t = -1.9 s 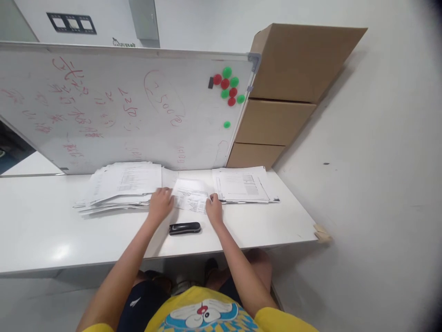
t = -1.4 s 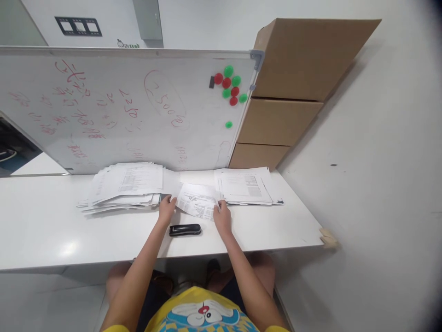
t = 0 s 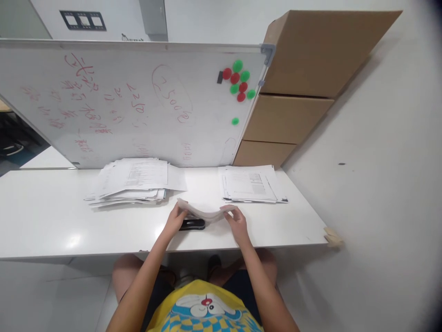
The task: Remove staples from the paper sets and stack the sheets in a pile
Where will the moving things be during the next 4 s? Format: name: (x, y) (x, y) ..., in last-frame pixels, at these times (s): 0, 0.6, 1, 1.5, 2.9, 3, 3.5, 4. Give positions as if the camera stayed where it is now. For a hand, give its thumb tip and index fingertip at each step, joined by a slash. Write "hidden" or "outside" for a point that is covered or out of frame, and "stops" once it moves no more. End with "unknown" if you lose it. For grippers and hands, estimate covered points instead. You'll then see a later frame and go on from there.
paper set with printed tables: (204, 212) (241, 239) (228, 236) (227, 237) (250, 184) stops
paper set with dense text lines: (142, 174) (142, 174) (142, 174) (142, 174) (135, 177) (132, 174) (153, 180) (187, 203)
left hand: (185, 208)/(187, 202) (198, 228)/(200, 220) (198, 228)/(200, 220) (199, 227)/(200, 220) (136, 182)/(128, 176) (131, 182)/(127, 179) (162, 192)/(158, 178) (184, 203)/(192, 191)
right hand: (226, 211)/(225, 208) (258, 233)/(256, 229) (246, 232)/(244, 230) (245, 230)/(243, 227) (247, 223)/(248, 214) (245, 221)/(244, 214) (242, 222)/(240, 216) (236, 218)/(231, 215)

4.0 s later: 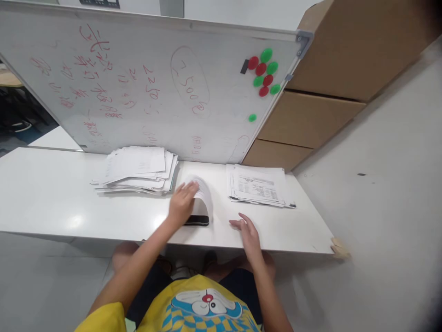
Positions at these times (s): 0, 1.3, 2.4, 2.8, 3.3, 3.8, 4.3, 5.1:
paper set with dense text lines: (197, 196) (264, 228) (253, 229) (237, 227) (234, 229) (247, 218) (261, 182) (264, 181)
left hand: (191, 196)/(201, 185) (227, 230)/(222, 212) (207, 222)/(209, 211) (201, 219)/(202, 211) (202, 221)/(203, 213) (199, 220)/(203, 208) (198, 218)/(201, 210) (150, 172)/(155, 162)
right hand: (243, 218)/(237, 214) (281, 240)/(278, 236) (272, 237)/(267, 233) (257, 231)/(253, 228) (252, 230)/(249, 227) (266, 215)/(263, 210) (276, 190)/(284, 183) (275, 234)/(284, 228)

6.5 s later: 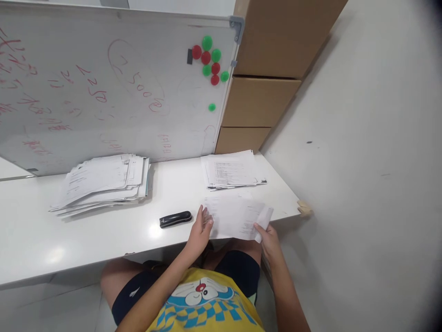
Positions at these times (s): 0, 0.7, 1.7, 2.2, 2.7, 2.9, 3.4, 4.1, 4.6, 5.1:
mostly blank paper set: (235, 218) (245, 219) (241, 227) (241, 217) (237, 217) (235, 219) (239, 224) (221, 223) (216, 225) (240, 189)
left hand: (210, 221)/(202, 205) (207, 211)/(210, 214) unknown
right hand: (254, 223)/(255, 221) (263, 222)/(265, 220) (258, 230)/(261, 223) (256, 209)/(259, 204) (252, 214)/(251, 207) (252, 216)/(250, 210) (257, 225)/(255, 222) (241, 224)/(237, 220) (235, 223)/(232, 221) (258, 192)/(257, 189)

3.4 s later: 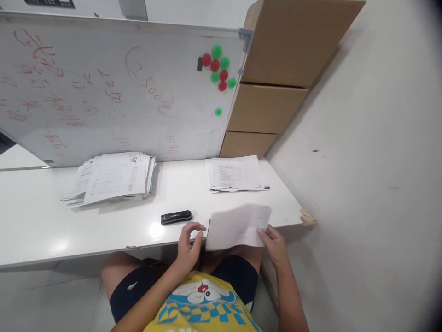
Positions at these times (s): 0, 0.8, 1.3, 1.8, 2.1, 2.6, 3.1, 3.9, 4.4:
mostly blank paper set: (238, 227) (220, 224) (215, 226) (241, 192) (232, 175) stops
paper set with printed forms: (114, 177) (114, 177) (114, 177) (114, 177) (114, 177) (108, 178) (165, 217) (223, 226) (221, 221)
left hand: (198, 231)/(200, 225) (186, 218)/(187, 209) (180, 218)/(192, 212) (180, 219)/(186, 207) (178, 219)/(183, 206) (131, 189)/(129, 179) (184, 239)/(199, 227) (123, 185)/(127, 176) (224, 237)/(230, 229)
right hand: (257, 229)/(255, 227) (240, 226)/(237, 223) (234, 225)/(231, 224) (260, 197)/(259, 194) (250, 178)/(252, 172) (254, 212)/(254, 209) (195, 222)/(192, 213) (241, 229)/(245, 218) (247, 229)/(239, 226)

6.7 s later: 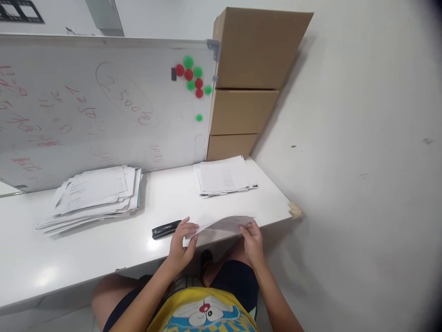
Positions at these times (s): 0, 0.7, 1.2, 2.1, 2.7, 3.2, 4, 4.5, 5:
paper set with printed forms: (219, 229) (210, 235) (207, 235) (212, 218) (222, 179) stops
paper set with sparse text: (92, 189) (92, 189) (92, 189) (92, 189) (92, 189) (92, 191) (137, 209) (213, 234) (228, 219)
left hand: (194, 235)/(193, 234) (174, 233)/(174, 220) (172, 233)/(174, 221) (168, 229)/(172, 219) (140, 221)/(144, 212) (107, 195)/(102, 185) (146, 221)/(151, 217) (187, 241)/(185, 223) (204, 226)/(204, 215)
right hand: (241, 226)/(241, 221) (232, 233)/(229, 228) (227, 231)/(224, 226) (232, 208)/(229, 204) (231, 184)/(234, 172) (233, 208)/(235, 201) (215, 217)/(216, 205) (229, 236)/(227, 231) (250, 218)/(254, 208)

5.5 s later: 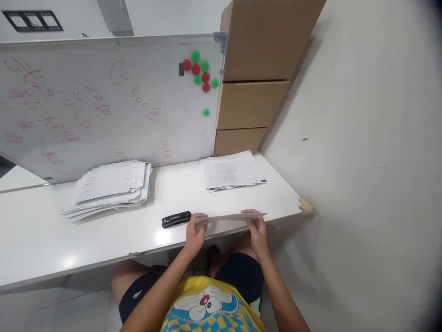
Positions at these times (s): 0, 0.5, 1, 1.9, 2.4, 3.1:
black stapler: (176, 219) (179, 221) (180, 218) (173, 217) (164, 224) (164, 224)
paper set with sparse text: (230, 218) (219, 225) (213, 229) (232, 179) (232, 177) (222, 177)
white sheet with short text lines: (106, 182) (106, 182) (106, 182) (106, 182) (104, 185) (167, 206)
left hand: (204, 222)/(204, 218) (184, 221)/(184, 213) (184, 222)/(187, 212) (168, 217)/(175, 209) (130, 195)/(128, 188) (189, 226)/(196, 216)
right hand: (249, 219)/(248, 214) (237, 221)/(235, 221) (233, 223)/(232, 225) (249, 179)/(248, 179) (253, 184)/(253, 179) (209, 210)/(204, 206)

